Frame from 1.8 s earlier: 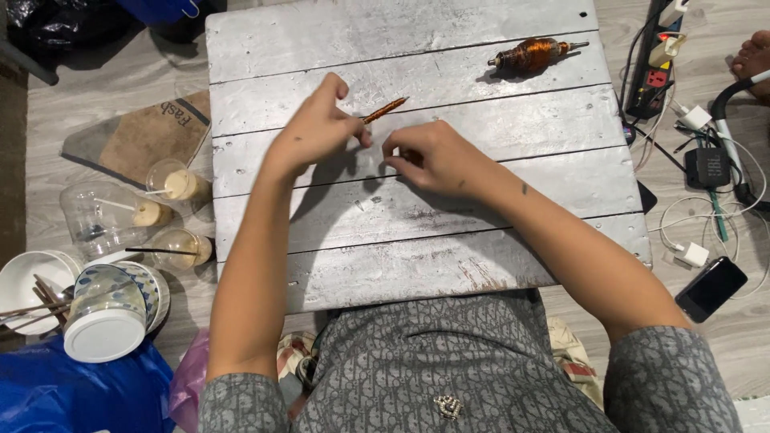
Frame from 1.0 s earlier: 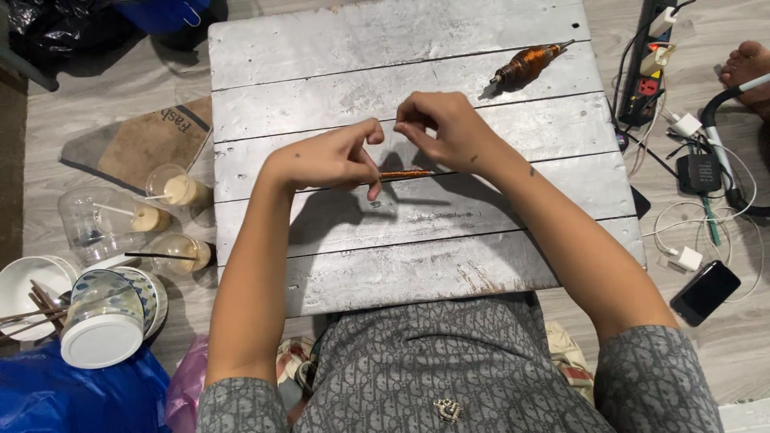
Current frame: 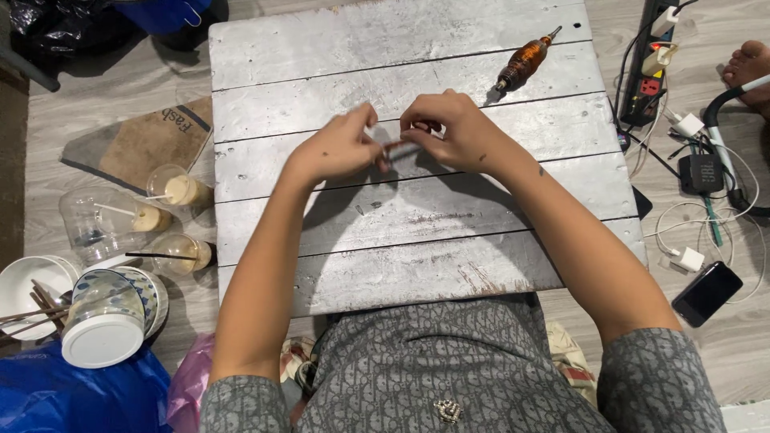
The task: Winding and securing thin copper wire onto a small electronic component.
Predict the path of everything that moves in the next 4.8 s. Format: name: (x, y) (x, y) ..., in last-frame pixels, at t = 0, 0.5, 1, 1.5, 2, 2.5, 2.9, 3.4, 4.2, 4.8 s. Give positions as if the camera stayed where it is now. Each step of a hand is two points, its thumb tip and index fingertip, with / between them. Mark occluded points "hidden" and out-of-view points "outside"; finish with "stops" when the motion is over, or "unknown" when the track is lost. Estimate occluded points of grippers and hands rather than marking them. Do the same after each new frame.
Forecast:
thin rod wrapped in copper wire: (391, 146) (418, 145) (415, 97) (418, 98) (446, 111) (462, 48) (456, 42) (451, 43) (454, 62) (453, 58)
left hand: (377, 147)/(372, 131) (402, 146)/(396, 122) (399, 109)/(394, 91) (410, 111)/(406, 103) (433, 115)/(437, 116) (468, 57)/(457, 60) (466, 48)/(459, 55) (462, 48)/(455, 57) (477, 71)/(468, 75) (479, 67)/(472, 74)
right hand: (404, 137)/(406, 132) (428, 111)/(432, 104) (430, 117)/(432, 109) (438, 117)/(441, 110) (470, 87)/(474, 81) (474, 82)/(478, 74) (496, 73)/(497, 60) (495, 73)/(498, 65) (496, 65)/(505, 63) (492, 72)/(498, 66)

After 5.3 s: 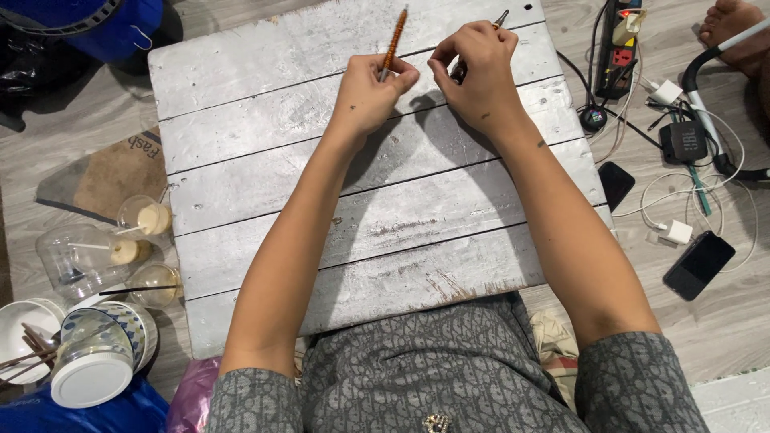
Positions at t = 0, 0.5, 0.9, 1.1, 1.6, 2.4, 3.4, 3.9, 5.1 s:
thin rod wrapped in copper wire: (389, 60) (371, 39) (382, 51) (378, 51) (364, 53) (353, 43) (298, 49) (288, 37) (323, 83)
copper-wound motor armature: (469, 57) (469, 57) (469, 57) (469, 57) (474, 51) (481, 42) (436, 76) (414, 99) (401, 122)
left hand: (417, 74)/(413, 80) (370, 50)/(377, 66) (378, 57)/(376, 74) (377, 57)/(375, 79) (365, 60)/(363, 79) (354, 48)/(352, 63) (303, 58)/(307, 79) (291, 49)/(304, 81) (378, 125)/(335, 102)
right hand: (432, 65)/(438, 64) (429, 78)/(432, 75) (399, 93)/(400, 79) (404, 88)/(401, 87) (500, 62)/(471, 23) (487, 63)/(476, 32) (461, 77)/(420, 88) (438, 97)/(402, 112) (420, 118)/(393, 126)

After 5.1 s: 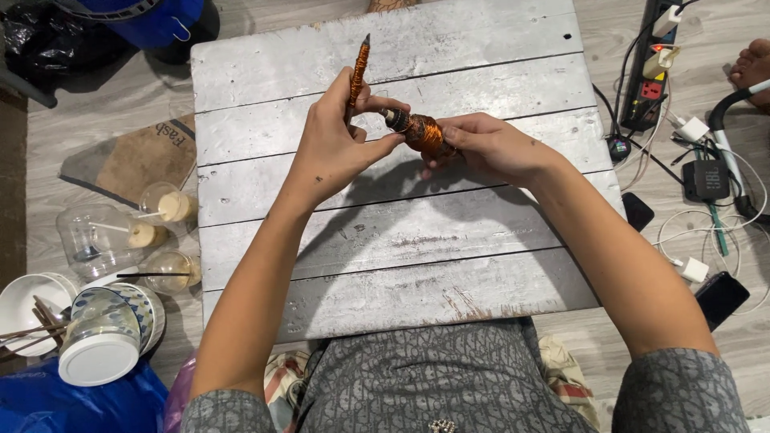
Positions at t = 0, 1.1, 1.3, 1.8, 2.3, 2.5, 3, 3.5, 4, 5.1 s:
thin rod wrapped in copper wire: (354, 91) (283, 91) (266, 93) (155, 91) (93, 124) (97, 122) (108, 107) (114, 92) (348, 128) (371, 180)
copper-wound motor armature: (425, 135) (431, 133) (428, 140) (448, 134) (511, 112) (506, 105) (532, 96) stops
left hand: (401, 136)/(364, 111) (342, 100)/(296, 94) (327, 94)/(283, 93) (205, 67)/(166, 86) (120, 83)/(103, 115) (117, 84)/(104, 111) (103, 102)/(132, 127) (122, 96)/(136, 110) (347, 138)/(344, 147) (360, 194)/(365, 195)
right hand: (442, 133)/(413, 138) (442, 142)/(429, 122) (444, 152)/(429, 122) (469, 144)/(447, 113) (525, 122)/(524, 92) (520, 115)/(520, 86) (544, 103)/(544, 74) (545, 103)/(545, 69) (362, 157)/(357, 131) (383, 164)/(387, 160)

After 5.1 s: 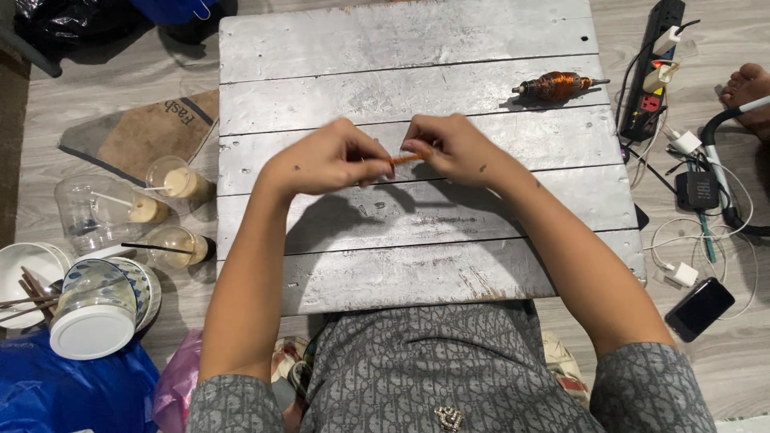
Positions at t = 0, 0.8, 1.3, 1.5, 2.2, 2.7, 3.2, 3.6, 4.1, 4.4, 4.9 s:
thin rod wrapped in copper wire: (397, 160) (399, 168) (372, 106) (397, 170) (374, 122) (374, 106) (386, 112) (387, 121) (377, 96) (378, 95) (388, 99)
left hand: (386, 172)/(389, 175) (392, 179)/(390, 189) (368, 121)/(372, 127) (384, 175)/(387, 179) (372, 135)/(369, 141) (373, 121)/(370, 132) (385, 125)/(381, 133) (383, 129)/(381, 131) (399, 103)/(396, 107) (401, 101)/(397, 105) (412, 108)/(408, 112)
right hand: (406, 148)/(410, 145) (412, 137)/(420, 128) (403, 141)/(408, 139) (409, 134)/(415, 129) (399, 152)/(404, 146) (407, 147)/(411, 143) (409, 146)/(413, 140) (411, 146)/(417, 138) (438, 107)/(418, 96) (433, 111)/(418, 88) (422, 118)/(419, 90)

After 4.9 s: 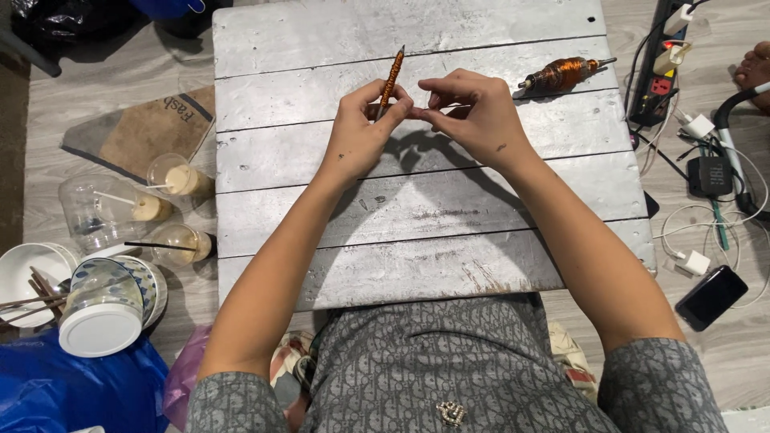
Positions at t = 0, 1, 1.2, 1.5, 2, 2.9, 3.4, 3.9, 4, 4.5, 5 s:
thin rod wrapped in copper wire: (386, 94) (390, 99) (401, 104) (397, 92) (360, 69) (375, 96) (389, 125) (377, 113) (378, 110) (387, 136) (381, 112)
left hand: (411, 103)/(407, 107) (416, 117)/(411, 111) (420, 126)/(420, 114) (399, 101)/(410, 114) (361, 74)/(364, 110) (373, 106)/(369, 120) (387, 141)/(389, 143) (375, 124)/(373, 128) (374, 121)/(373, 127) (380, 144)/(379, 145) (377, 118)/(373, 124)
right hand: (421, 113)/(417, 84) (439, 105)/(436, 122) (442, 107)/(443, 129) (445, 105)/(443, 126) (435, 107)/(445, 112) (394, 131)/(391, 97) (408, 132)/(411, 131) (403, 153)/(399, 144) (405, 149)/(402, 140) (407, 128)/(406, 122) (406, 136)/(407, 129)

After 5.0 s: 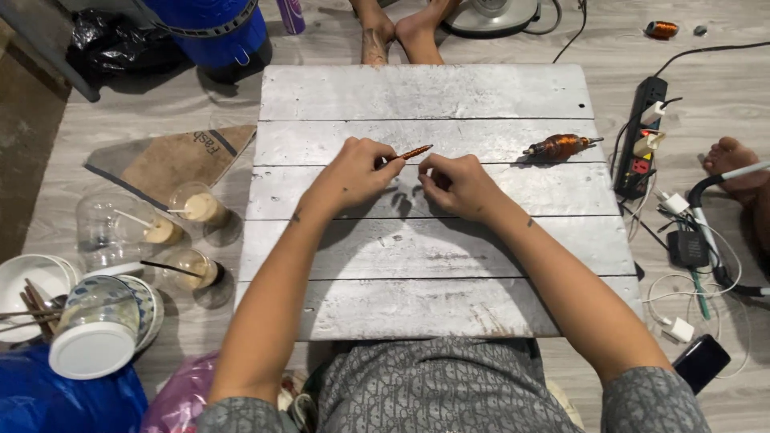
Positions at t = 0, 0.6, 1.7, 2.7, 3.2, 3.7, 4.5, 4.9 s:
thin rod wrapped in copper wire: (403, 156) (414, 155) (415, 220) (536, 126) (478, 111) (381, 70) (370, 65) (313, 70)
copper-wound motor armature: (561, 147) (561, 147) (561, 147) (561, 147) (561, 147) (561, 147) outside outside
left hand: (400, 161)/(394, 167) (413, 163)/(401, 177) (418, 229)/(398, 229) (547, 131)/(524, 138) (488, 112)/(469, 119) (392, 72)/(377, 92) (378, 66)/(370, 95) (323, 75)/(325, 102)
right hand: (422, 179)/(424, 174) (429, 188)/(428, 182) (665, 315)/(652, 323) (611, 306)/(608, 313) (593, 323)/(590, 334) (589, 119)/(600, 71) (551, 99)/(548, 69) (543, 99)/(554, 67)

